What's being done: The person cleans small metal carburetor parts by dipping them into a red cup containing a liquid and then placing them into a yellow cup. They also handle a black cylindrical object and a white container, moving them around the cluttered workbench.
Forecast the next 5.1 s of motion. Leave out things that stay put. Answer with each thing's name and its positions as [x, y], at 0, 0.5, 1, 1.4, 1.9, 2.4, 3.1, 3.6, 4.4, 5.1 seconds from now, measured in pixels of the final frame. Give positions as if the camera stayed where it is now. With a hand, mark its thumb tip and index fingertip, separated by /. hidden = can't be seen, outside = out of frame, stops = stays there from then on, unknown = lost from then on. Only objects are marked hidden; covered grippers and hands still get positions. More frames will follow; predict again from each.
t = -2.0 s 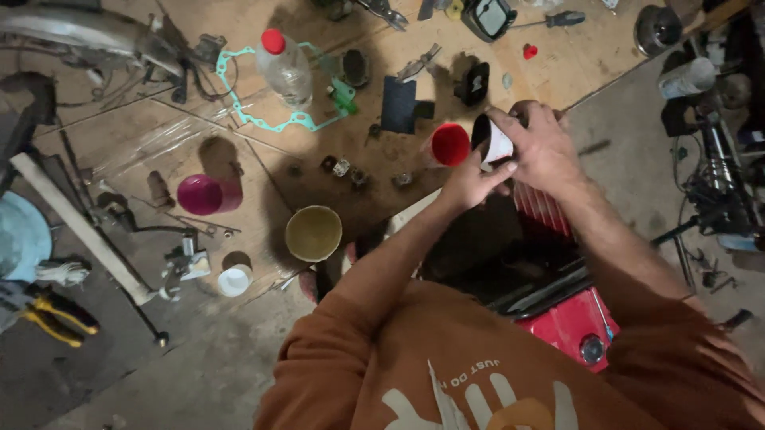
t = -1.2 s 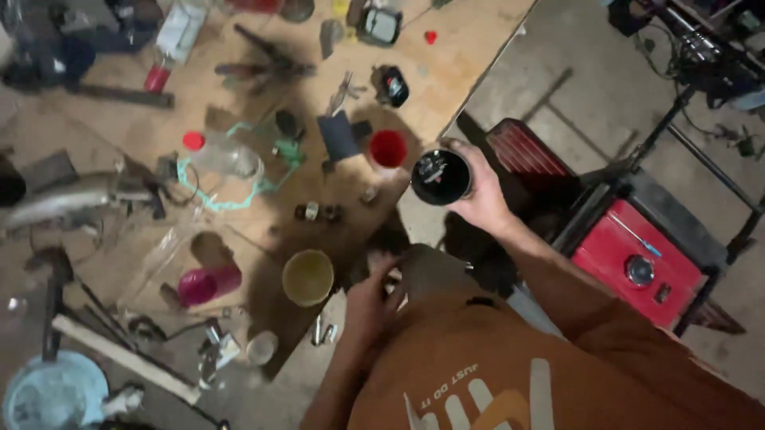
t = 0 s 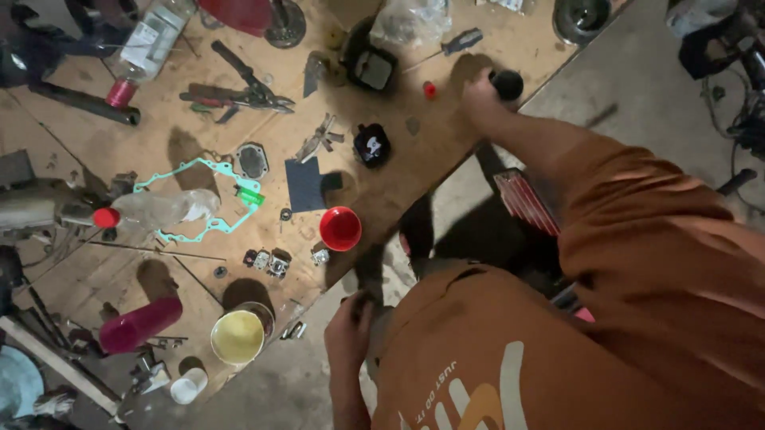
white patterned cup with black interior: [502, 86] [516, 88] [515, 103] [540, 58] [499, 59] [499, 59] [499, 59] [499, 59] [499, 59] hidden
shiny silver carburetor body: [277, 264] [277, 264] [277, 264] [277, 264] [277, 264] [277, 264] [277, 264] [277, 264] [258, 273] [226, 383]
small dark metal carburetor part with tab: hidden hidden hidden [480, 116] [480, 116] [474, 115] [420, 125] stops
left hand: [371, 305]/[362, 291] [371, 298]/[364, 286] [376, 299]/[371, 282] [380, 302]/[376, 287] [382, 303]/[378, 289] [383, 307]/[377, 292] [363, 346]/[331, 325] [314, 407]/[270, 393] outside/[310, 426] outside
right hand: [488, 112]/[475, 102] [483, 104]/[486, 93] [512, 118]/[515, 86] [524, 81]/[564, 42] [517, 116]/[532, 107] [442, 136]/[436, 127] [408, 187]/[399, 159] [320, 330]/[291, 296] [268, 281]/[256, 268] [226, 381]/[221, 399]

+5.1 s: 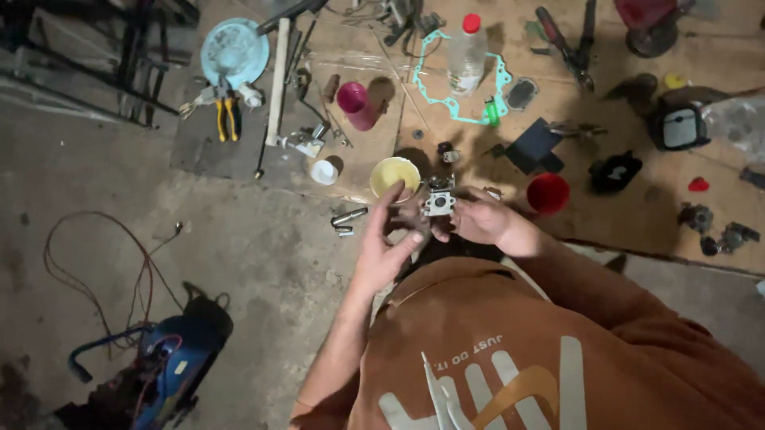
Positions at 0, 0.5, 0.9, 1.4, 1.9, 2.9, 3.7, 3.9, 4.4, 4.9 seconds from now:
shiny silver carburetor body: [440, 201] [412, 210] [404, 216] [390, 231] [380, 229] [380, 234] [389, 234] [393, 246] [390, 237] [383, 238]
left hand: [423, 236]/[400, 186] [414, 235]/[398, 195] [405, 237]/[388, 199] [378, 252]/[367, 213] [379, 248]/[345, 211] [385, 251]/[357, 232] [393, 257]/[362, 223] [391, 258]/[370, 232] [392, 256]/[366, 228] [378, 255]/[372, 251]
right hand: [460, 201]/[429, 204] [436, 204]/[413, 217] [425, 203]/[398, 221] [409, 234]/[390, 209] [402, 234]/[383, 210] [404, 226]/[389, 209] [409, 218]/[399, 206] [411, 225]/[408, 219] [411, 224]/[402, 208] [406, 239]/[400, 229]

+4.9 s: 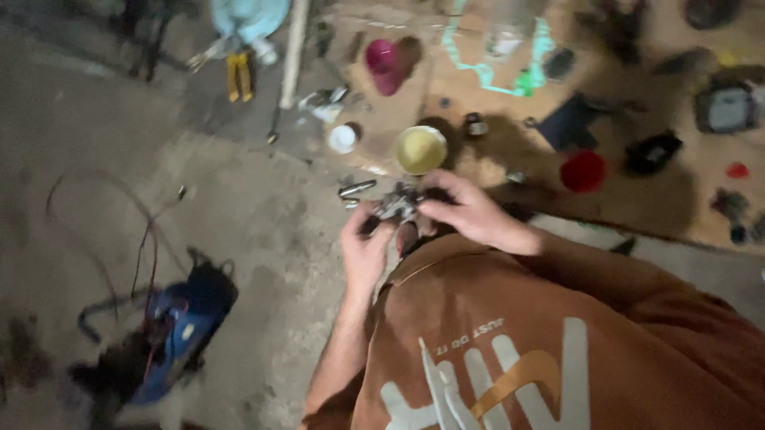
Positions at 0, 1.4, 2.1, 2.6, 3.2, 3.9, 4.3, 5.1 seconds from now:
shiny silver carburetor body: [398, 203] [532, 161] [532, 161] [504, 153] [464, 87] [401, 91] [407, 89] [408, 98]
dark grimy carburetor body: [730, 203] [730, 203] [729, 217] outside [550, 94] [473, 91] [483, 91] [479, 121]
left hand: [391, 222]/[385, 217] [481, 248]/[479, 234] [474, 188]/[459, 151] [493, 171]/[486, 140] [465, 107]/[431, 51] [438, 111]/[375, 48] [444, 113]/[370, 50] [428, 121]/[374, 70]
right hand: [423, 206]/[416, 195] [531, 265]/[523, 247] [700, 232]/[718, 225] [720, 225]/[680, 202] [546, 84]/[483, 78] [496, 71]/[441, 72] [499, 75]/[450, 80] [484, 124]/[454, 82]

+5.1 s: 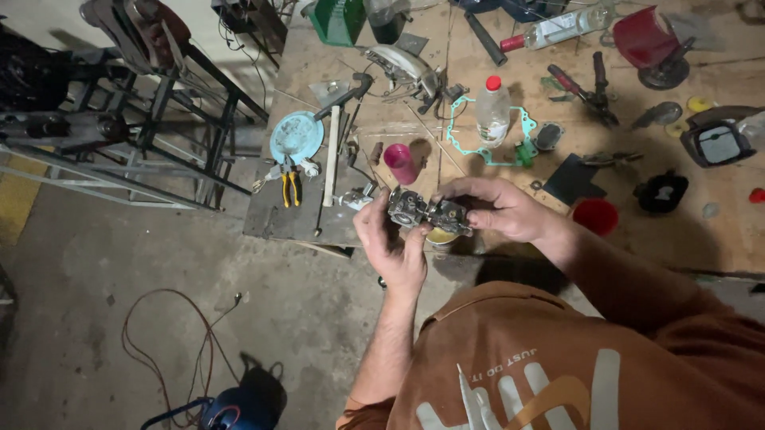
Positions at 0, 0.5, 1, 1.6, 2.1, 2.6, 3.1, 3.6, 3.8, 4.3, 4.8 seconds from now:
dark grimy carburetor body: [448, 216] [452, 217] [454, 205] [455, 218] [458, 223] [455, 210] [452, 197] [451, 194] [460, 197] [458, 205] [452, 207]
left hand: [428, 222]/[385, 195] [429, 221]/[383, 192] [434, 218]/[387, 188] [428, 223]/[394, 183] [422, 242]/[398, 193] [399, 244]/[392, 192] [368, 233]/[382, 184] [366, 230]/[401, 202] [371, 223]/[406, 205] [380, 229]/[427, 209] [391, 226]/[433, 207]
right hand: [471, 219]/[444, 194] [466, 227]/[441, 200] [475, 210]/[444, 193] [486, 223]/[453, 194] [484, 243]/[452, 195] [468, 228]/[451, 187] [468, 211]/[451, 179] [461, 220]/[465, 178] [456, 234]/[479, 187] [455, 236]/[487, 195] [447, 232]/[481, 197]

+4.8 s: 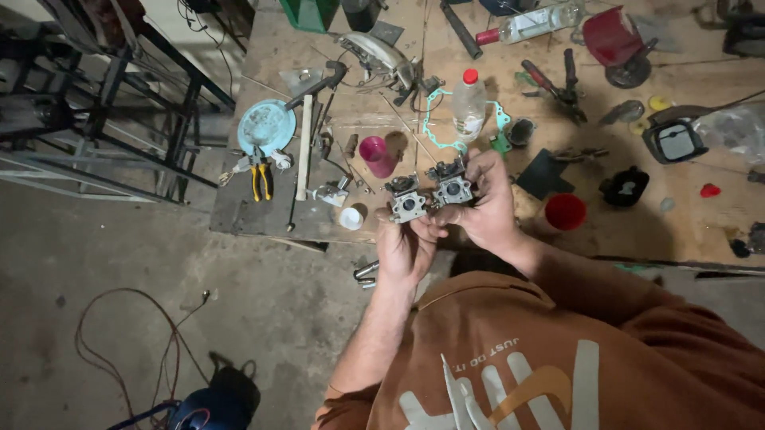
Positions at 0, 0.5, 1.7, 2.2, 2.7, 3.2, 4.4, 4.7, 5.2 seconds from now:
dark grimy carburetor body: [451, 184] [454, 182] [471, 171] [463, 179] [460, 180] [461, 180] [443, 178] [435, 183] [439, 192]
left hand: [377, 211]/[419, 192] [385, 209]/[421, 187] [391, 206]/[415, 191] [390, 207]/[410, 188] [390, 208]/[414, 190] [392, 205]/[413, 183] [381, 207]/[417, 193] [374, 207]/[408, 189] [366, 218]/[408, 199]
right hand: [437, 216]/[471, 180] [442, 213]/[473, 178] [459, 208]/[490, 169] [453, 217]/[484, 175] [445, 215]/[481, 175] [449, 215]/[482, 175] [440, 203]/[444, 148] [437, 212]/[436, 153] [441, 219]/[446, 166]

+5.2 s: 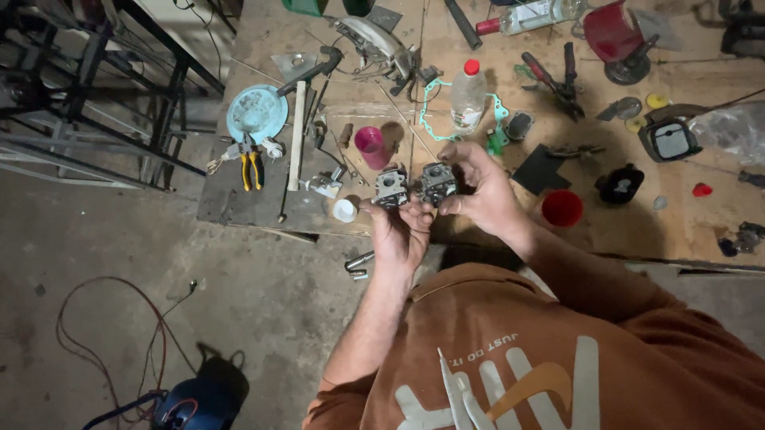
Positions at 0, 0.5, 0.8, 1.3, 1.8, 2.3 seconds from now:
shiny silver carburetor body: [391, 188] [399, 189] [409, 194] [418, 199] [439, 204] [466, 246]
dark grimy carburetor body: [438, 182] [441, 181] [451, 173] [478, 173] [640, 171] [678, 269]
left hand: [360, 206]/[404, 187] [369, 205]/[423, 201] [380, 196]/[400, 163] [393, 198]/[413, 163] [423, 214]/[428, 182] [477, 255]/[466, 231]
right hand: [439, 209]/[445, 155] [443, 206]/[449, 161] [450, 200]/[465, 145] [471, 200]/[502, 148] [620, 188]/[661, 147] [659, 270]/[689, 254]

